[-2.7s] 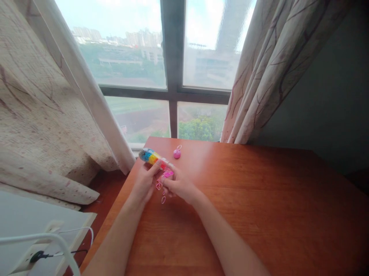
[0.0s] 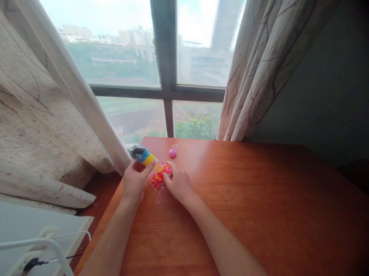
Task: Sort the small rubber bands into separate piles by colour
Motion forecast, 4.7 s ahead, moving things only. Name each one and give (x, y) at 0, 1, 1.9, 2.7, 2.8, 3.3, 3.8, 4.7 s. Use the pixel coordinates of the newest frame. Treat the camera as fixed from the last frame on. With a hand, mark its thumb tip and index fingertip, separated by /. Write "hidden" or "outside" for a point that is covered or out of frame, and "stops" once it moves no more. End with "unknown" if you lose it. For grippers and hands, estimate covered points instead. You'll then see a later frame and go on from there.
clear plastic bottle: (145, 158) (139, 156) (139, 156) (146, 158) (143, 157) (140, 156) (137, 155) (143, 156)
bunch of small coloured rubber bands: (153, 166) (154, 170) (155, 171) (156, 173) (156, 173) (159, 177) stops
right hand: (164, 174)/(165, 163) (166, 173)/(164, 164) (166, 174)/(163, 165) (156, 185)/(153, 165) (156, 183)/(154, 165) (169, 171)/(164, 170) (170, 172)/(165, 171) (168, 175)/(163, 166)

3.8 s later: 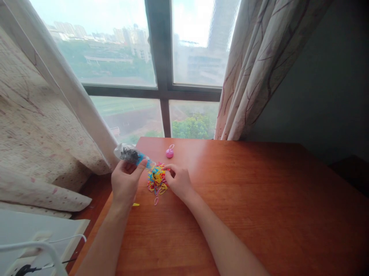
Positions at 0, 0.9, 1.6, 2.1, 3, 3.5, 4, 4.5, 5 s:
clear plastic bottle: (133, 156) (139, 157) (143, 161) (140, 159) (134, 157) (138, 159) (143, 163) (130, 159) (132, 159)
left hand: (148, 162)/(141, 157) (153, 165)/(145, 159) (151, 162)/(149, 161) (150, 161)/(145, 159) (149, 162)/(143, 158) (148, 161)/(146, 159) (150, 161)/(148, 161) (141, 159)/(137, 158) (145, 161)/(140, 157)
right hand: (167, 172)/(162, 171) (165, 176)/(160, 167) (155, 188)/(151, 166) (154, 181)/(152, 167) (162, 176)/(157, 168) (153, 185)/(151, 165) unknown

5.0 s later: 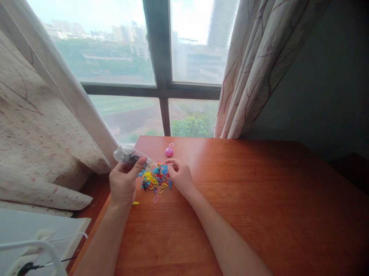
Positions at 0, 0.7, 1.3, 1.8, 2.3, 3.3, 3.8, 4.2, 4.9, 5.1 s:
clear plastic bottle: (132, 157) (131, 158) (141, 161) (131, 158) (128, 157) (133, 158) (138, 158) (135, 158) (139, 158) (138, 158)
left hand: (145, 159)/(140, 156) (143, 158)/(141, 157) (149, 161)/(149, 159) (142, 157)/(140, 157) (140, 158)/(136, 156) (146, 159)/(142, 156) (152, 161)/(147, 156) stops
right hand: (168, 168)/(164, 165) (164, 171)/(157, 168) (152, 187)/(149, 165) (153, 179)/(152, 168) (165, 171)/(160, 169) (164, 171)/(159, 167) (168, 168)/(163, 166) (166, 169)/(160, 165) (157, 181)/(149, 169) (159, 178)/(152, 167)

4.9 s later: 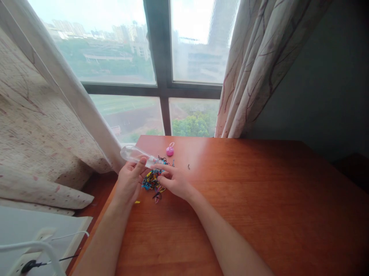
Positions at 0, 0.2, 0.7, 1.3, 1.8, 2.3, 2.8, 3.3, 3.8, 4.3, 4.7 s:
clear plastic bottle: (140, 157) (139, 157) (139, 157) (137, 157) (131, 157) (131, 157) (146, 162) (143, 168) (143, 156) (159, 146) (161, 149)
left hand: (148, 159)/(149, 158) (147, 158)/(148, 157) (147, 157)/(149, 156) (146, 157)/(145, 158) (142, 156)/(140, 158) (141, 156)/(140, 157) (153, 161)/(154, 163) (150, 166)/(149, 169) (151, 158)/(144, 149) (160, 143)/(155, 140) (162, 148)/(157, 146)
right hand: (158, 180)/(150, 168) (160, 177)/(153, 166) (159, 178)/(153, 162) (160, 177)/(154, 161) (180, 163)/(176, 159) (177, 171)/(172, 171) (174, 168)/(167, 163) (178, 159)/(175, 154) (170, 150)/(170, 140) (177, 145)/(177, 137) (184, 149)/(183, 141)

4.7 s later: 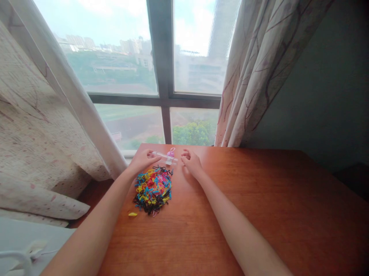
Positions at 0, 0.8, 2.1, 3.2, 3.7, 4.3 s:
left hand: (162, 157)/(157, 155) (212, 189)/(214, 192) (211, 199)/(220, 194) stops
right hand: (183, 158)/(183, 150) (210, 174)/(204, 173) (204, 181)/(196, 187) stops

